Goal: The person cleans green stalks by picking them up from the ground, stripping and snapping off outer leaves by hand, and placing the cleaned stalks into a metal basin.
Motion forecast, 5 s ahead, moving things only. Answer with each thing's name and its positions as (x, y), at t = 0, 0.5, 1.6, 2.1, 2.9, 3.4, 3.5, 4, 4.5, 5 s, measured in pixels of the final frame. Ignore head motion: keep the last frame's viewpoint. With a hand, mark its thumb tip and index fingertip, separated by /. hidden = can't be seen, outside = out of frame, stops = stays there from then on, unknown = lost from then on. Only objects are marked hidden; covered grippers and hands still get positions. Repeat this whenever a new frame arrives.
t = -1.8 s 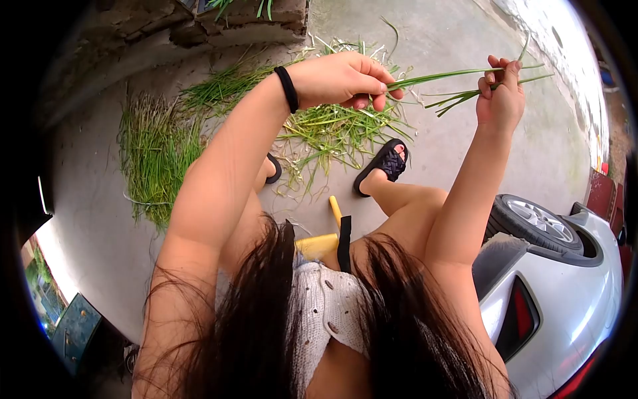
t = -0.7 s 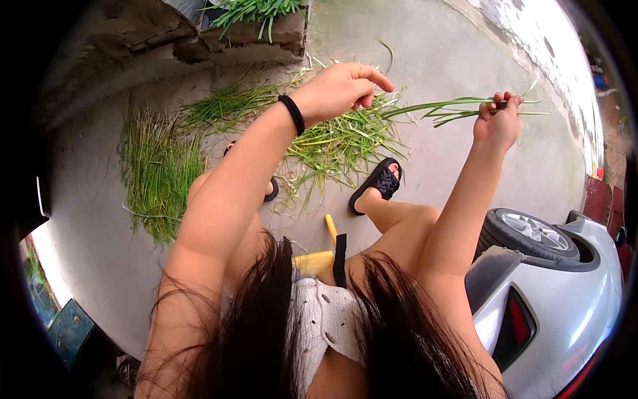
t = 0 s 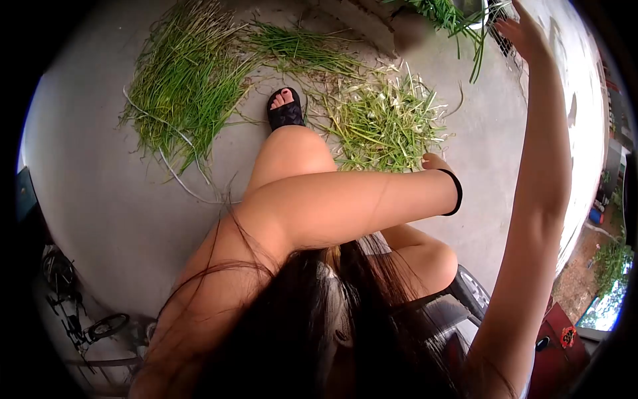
thick green stalk with long leaves: hidden hidden hidden hidden (392, 72) (508, 184) (509, 176) (498, 171) (498, 165) (506, 171)
left hand: (423, 201)/(427, 194) (450, 176)/(447, 169) (333, 67)/(335, 61) (329, 70)/(332, 67) (395, 78)/(390, 72) (507, 182)/(502, 177) (512, 174)/(505, 175) (503, 174)/(497, 179) (504, 163)/(500, 175) (514, 172)/(508, 182)
right hand: (517, 6)/(505, 14) (411, 211)/(405, 214) (353, 248)/(349, 253) (354, 250)/(349, 255) (385, 237)/(386, 243) (506, 196)/(505, 180) (508, 186)/(504, 179) (516, 175)/(508, 171) (555, 215)/(549, 208) (524, 174)/(512, 168)

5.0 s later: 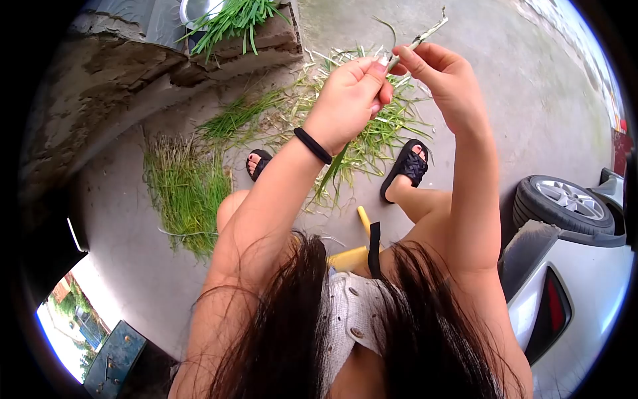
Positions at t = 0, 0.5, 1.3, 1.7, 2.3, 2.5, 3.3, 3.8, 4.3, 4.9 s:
thick green stalk with long leaves: (383, 70) (392, 74) (400, 90) (391, 84) (400, 83) (406, 85) (399, 87) (374, 83) (356, 67) (362, 77)
left hand: (383, 62)/(403, 76) (392, 64)/(405, 88) (407, 87)/(405, 111) (393, 82)/(397, 94) (402, 84)/(403, 95) (409, 89)/(409, 95) (347, 45)/(340, 31) (387, 69)/(396, 73) (343, 40)/(353, 34) (337, 43)/(353, 41)
right hand: (405, 48)/(400, 55) (410, 64)/(407, 65) (521, 54)/(515, 58) (458, 52)/(439, 54) (465, 43)/(462, 45) (475, 37)/(471, 43) (465, 36)/(442, 42) (457, 37)/(444, 38) (390, 71)/(385, 72) (366, 88)/(372, 77)

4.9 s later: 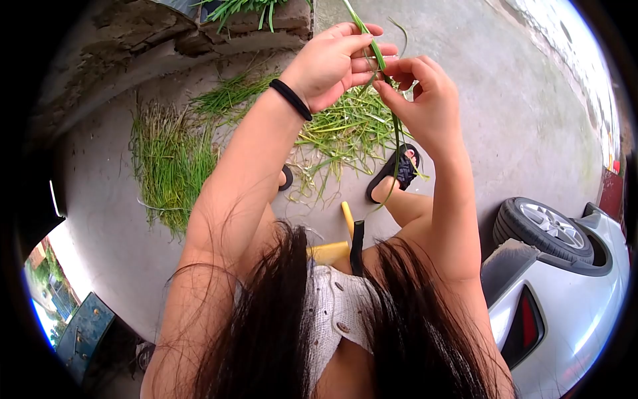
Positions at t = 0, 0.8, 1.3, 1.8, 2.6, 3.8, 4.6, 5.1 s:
thick green stalk with long leaves: (384, 72) (391, 67) (407, 88) (380, 75) (338, 52) hidden hidden hidden
left hand: (366, 33)/(381, 35) (387, 44)/(398, 55) (412, 69)/(420, 88) (354, 9)/(363, 14) outside unknown
right hand: (386, 83)/(394, 73) (407, 65)/(408, 66) (461, 55)/(463, 56) (416, 67)/(391, 73) (384, 97)/(360, 91) unknown

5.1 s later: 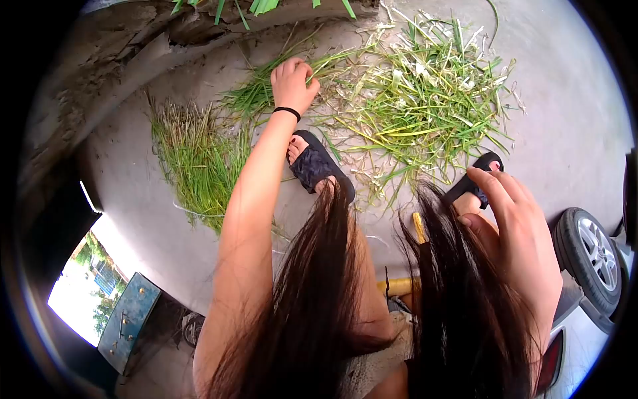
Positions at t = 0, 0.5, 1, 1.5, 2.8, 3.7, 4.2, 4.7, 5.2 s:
bunch of leafy green stalks: (304, 74) (214, 195) outside (543, 374) (513, 366) (507, 381) (506, 383) (502, 382) (506, 374)
left hand: (311, 79)/(306, 74) (173, 228)/(163, 181) unknown
right hand: (476, 218)/(482, 173) (476, 292)/(496, 264) (556, 368)/(567, 341) (586, 325)/(582, 304) (586, 323)/(597, 298) (585, 336)/(593, 316) unknown

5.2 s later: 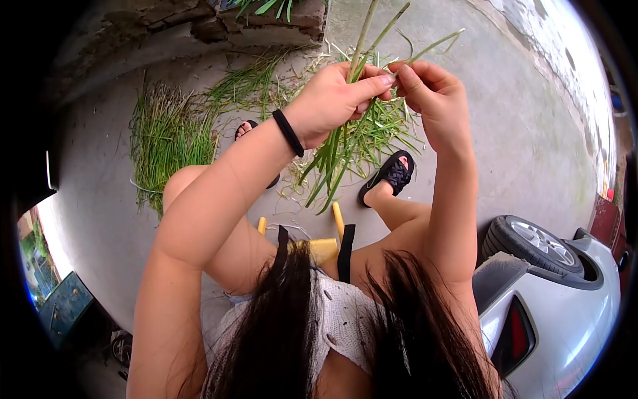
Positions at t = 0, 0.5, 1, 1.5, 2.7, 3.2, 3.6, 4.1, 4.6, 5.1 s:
bunch of leafy green stalks: (354, 100) (364, 95) (371, 107) (368, 101) (321, 69) (285, 46) (287, 46) (289, 54) (340, 89) (360, 89)
single slender green stalk: hidden hidden hidden hidden hidden hidden hidden hidden (396, 64) (421, 67)
left hand: (390, 82)/(394, 86) (392, 75)/(406, 88) (400, 95)/(406, 107) (400, 94)/(404, 105) (355, 29)/(361, 36) outside outside/(312, 5) (322, 10)/(330, 13) (362, 51)/(384, 57) (379, 52)/(407, 72)
right hand: (400, 68)/(394, 73) (415, 66)/(407, 70) (497, 60)/(486, 61) (489, 64)/(479, 69) (406, 65)/(382, 69) (400, 78)/(377, 79) (402, 78)/(395, 82) (411, 99)/(416, 80) (392, 61)/(391, 58) (397, 55)/(388, 57)

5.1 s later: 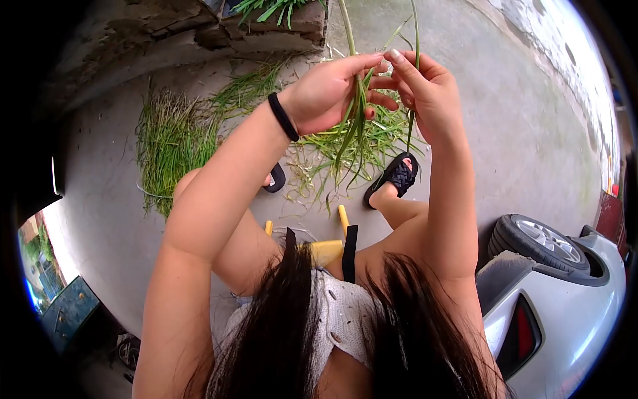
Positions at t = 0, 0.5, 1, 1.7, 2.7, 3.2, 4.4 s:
bunch of leafy green stalks: (359, 92) (344, 82) (348, 91) (286, 57) (356, 95) (356, 103) (360, 105)
single slender green stalk: (417, 68) (453, 63) (420, 64) (423, 72) (430, 70) (432, 67) (477, 77)
left hand: (375, 56)/(403, 74) (327, 79)/(325, 74) (387, 78)/(386, 79) (271, 6)/(277, 12) (395, 84)/(394, 85) (391, 75)/(395, 86) (398, 93)/(402, 100)
right hand: (393, 57)/(385, 60) (446, 51)/(436, 49) (404, 61)/(396, 60) (406, 93)/(397, 83) (406, 70)/(403, 74) (413, 65)/(405, 65) (473, 55)/(467, 56)

